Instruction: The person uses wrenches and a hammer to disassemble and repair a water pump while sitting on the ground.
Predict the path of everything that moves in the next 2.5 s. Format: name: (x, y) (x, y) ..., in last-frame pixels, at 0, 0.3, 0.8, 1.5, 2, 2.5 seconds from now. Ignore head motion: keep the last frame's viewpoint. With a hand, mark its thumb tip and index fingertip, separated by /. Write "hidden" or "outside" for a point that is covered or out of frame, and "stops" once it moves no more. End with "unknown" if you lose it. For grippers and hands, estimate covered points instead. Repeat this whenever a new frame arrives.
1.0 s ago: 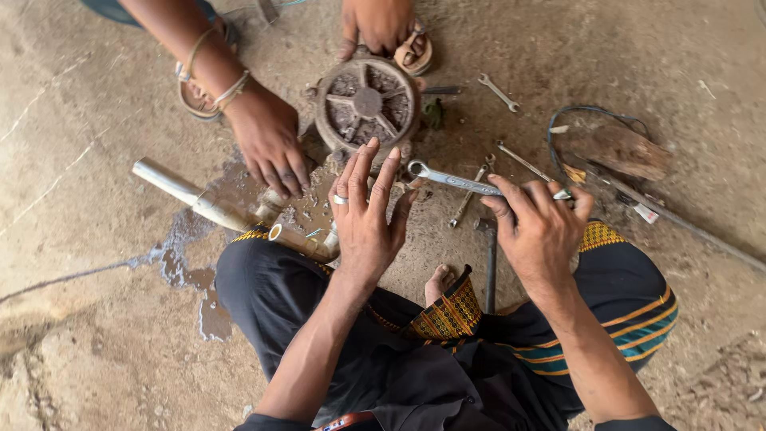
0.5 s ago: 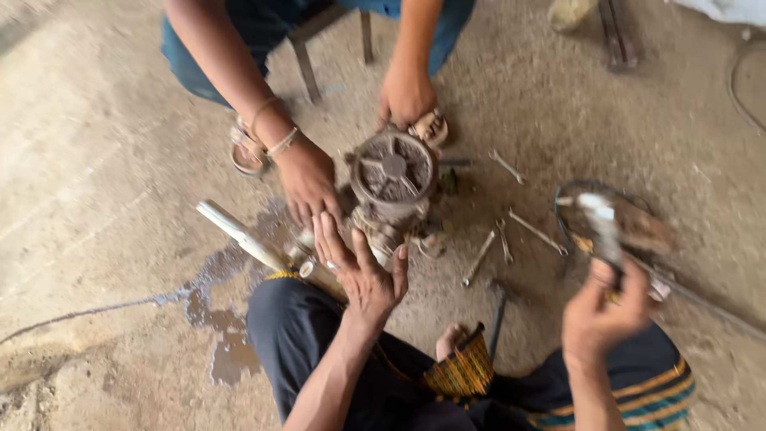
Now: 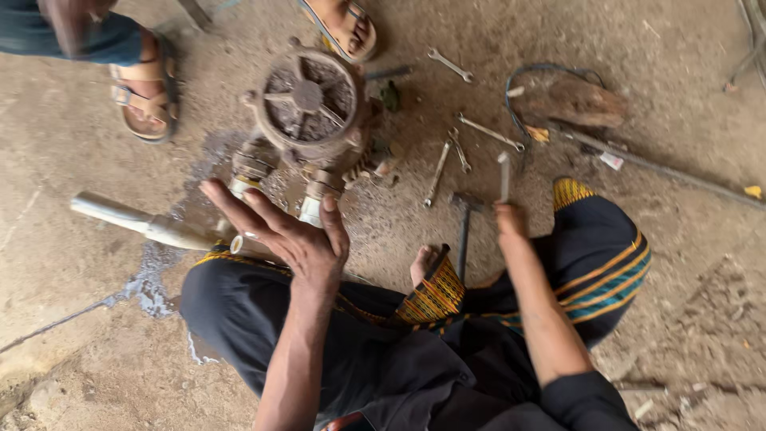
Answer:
long silver double ring wrench: (492, 133) (492, 133) (492, 133) (492, 133) (485, 135) (484, 114)
left hand: (325, 195)/(243, 193) (331, 199)/(252, 191) (345, 207)/(274, 185) (347, 187)/(283, 152) (365, 175)/(324, 142) (405, 191)/(415, 175)
right hand: (497, 192)/(494, 194) (503, 206)/(503, 205) (498, 211)/(499, 208) (493, 162)/(510, 134) (480, 150)/(481, 150) (438, 159)/(446, 151)

